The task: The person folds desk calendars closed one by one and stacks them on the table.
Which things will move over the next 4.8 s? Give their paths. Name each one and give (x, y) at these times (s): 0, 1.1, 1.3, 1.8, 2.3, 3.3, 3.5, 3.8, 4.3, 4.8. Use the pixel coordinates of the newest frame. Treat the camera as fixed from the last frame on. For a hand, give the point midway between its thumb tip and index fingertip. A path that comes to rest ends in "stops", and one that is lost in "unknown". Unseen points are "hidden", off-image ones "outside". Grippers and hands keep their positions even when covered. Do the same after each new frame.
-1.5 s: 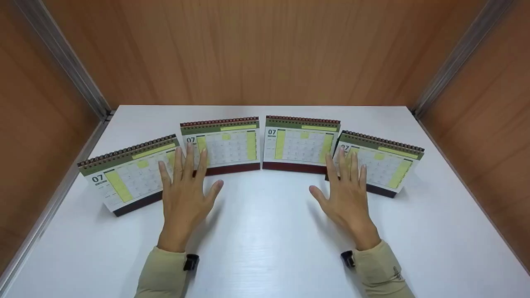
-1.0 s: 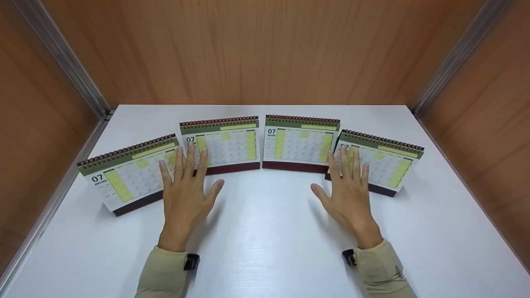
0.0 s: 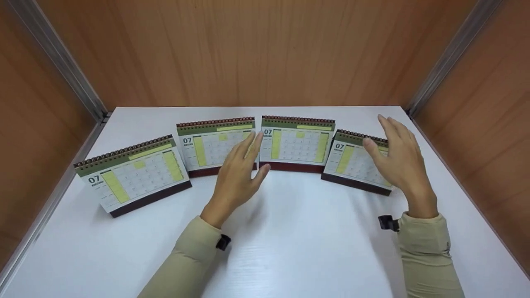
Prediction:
left hand: (262, 150) (316, 160) (321, 163) (328, 166) stops
right hand: (369, 127) (401, 131) (403, 131) (402, 144) (398, 143) (409, 130) (411, 129) (410, 129) (409, 129) (421, 124)

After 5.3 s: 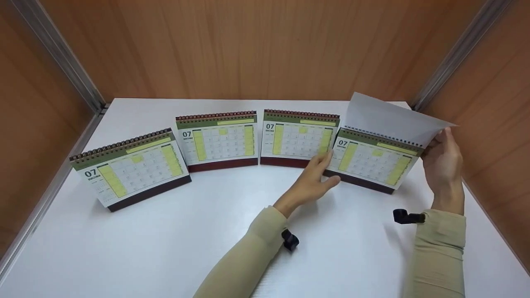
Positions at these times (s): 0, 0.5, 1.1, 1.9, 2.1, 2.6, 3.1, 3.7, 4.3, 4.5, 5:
brown 2027 spiral desk calendar: (373, 158) (374, 158) (372, 160) (373, 160) (374, 160) (374, 160) (376, 163) (380, 165) (374, 170) (366, 172) (337, 174)
left hand: (331, 162) (331, 162) (328, 161) (330, 153) (331, 151) (333, 147) (335, 148) (335, 149) (328, 155) (321, 157) (293, 159)
right hand: (432, 123) (422, 130) (397, 137) (396, 143) (395, 146) (394, 155) (397, 155) (402, 156) (397, 158) (389, 159) (359, 158)

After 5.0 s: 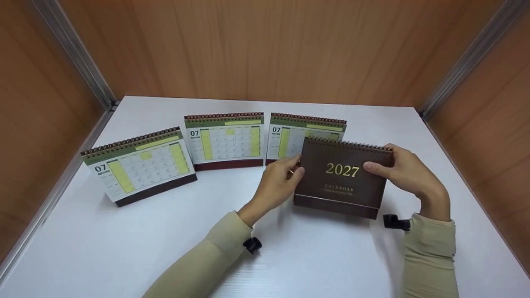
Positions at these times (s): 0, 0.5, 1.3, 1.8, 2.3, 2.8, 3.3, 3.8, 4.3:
brown 2027 spiral desk calendar: (342, 177) (317, 178) (297, 174) (288, 175) (284, 176) (281, 180) (280, 185) (280, 189) (278, 194)
left hand: (299, 161) (276, 160) (257, 157) (249, 156) (245, 157) (243, 159) (243, 163) (245, 169) (245, 174)
right hand: (365, 162) (339, 162) (320, 152) (314, 148) (314, 151) (309, 156) (306, 160) (306, 166) (305, 170)

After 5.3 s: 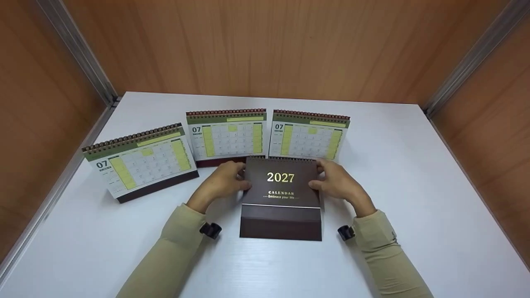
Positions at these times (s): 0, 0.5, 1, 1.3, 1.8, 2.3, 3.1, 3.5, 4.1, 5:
left hand: (245, 177) (247, 182) (245, 183) (244, 185) (244, 185) (242, 175) (252, 159) (261, 161) (264, 167) (265, 177)
right hand: (305, 175) (305, 179) (304, 184) (304, 183) (304, 182) (309, 173) (302, 156) (290, 159) (284, 169) (279, 182)

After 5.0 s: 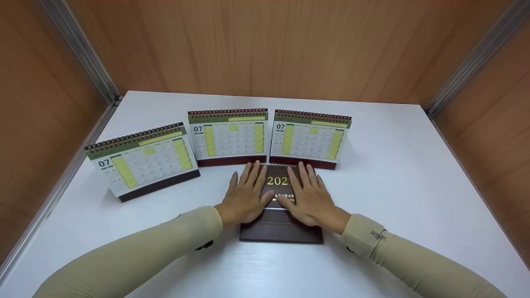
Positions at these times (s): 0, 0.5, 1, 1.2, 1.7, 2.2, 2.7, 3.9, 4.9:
right hand: (280, 181) (279, 183) (278, 185) (278, 184) (278, 184) (279, 184) (286, 184) (308, 187) (303, 193)

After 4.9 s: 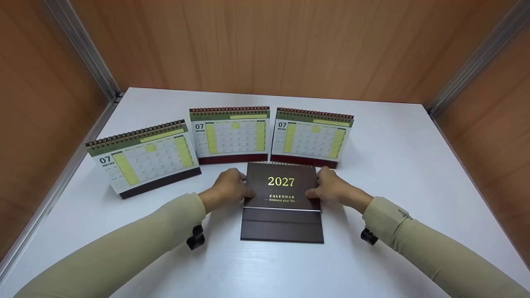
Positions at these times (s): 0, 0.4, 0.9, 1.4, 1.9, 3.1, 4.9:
brown 2027 spiral desk calendar: (282, 200) (282, 202) (283, 202) (284, 203) (303, 201) (360, 202) (376, 185)
left hand: (247, 190) (246, 190) (245, 191) (248, 190) (266, 187) (321, 192) (345, 177)
right hand: (304, 191) (306, 188) (307, 185) (309, 183) (324, 177) (379, 168) unknown

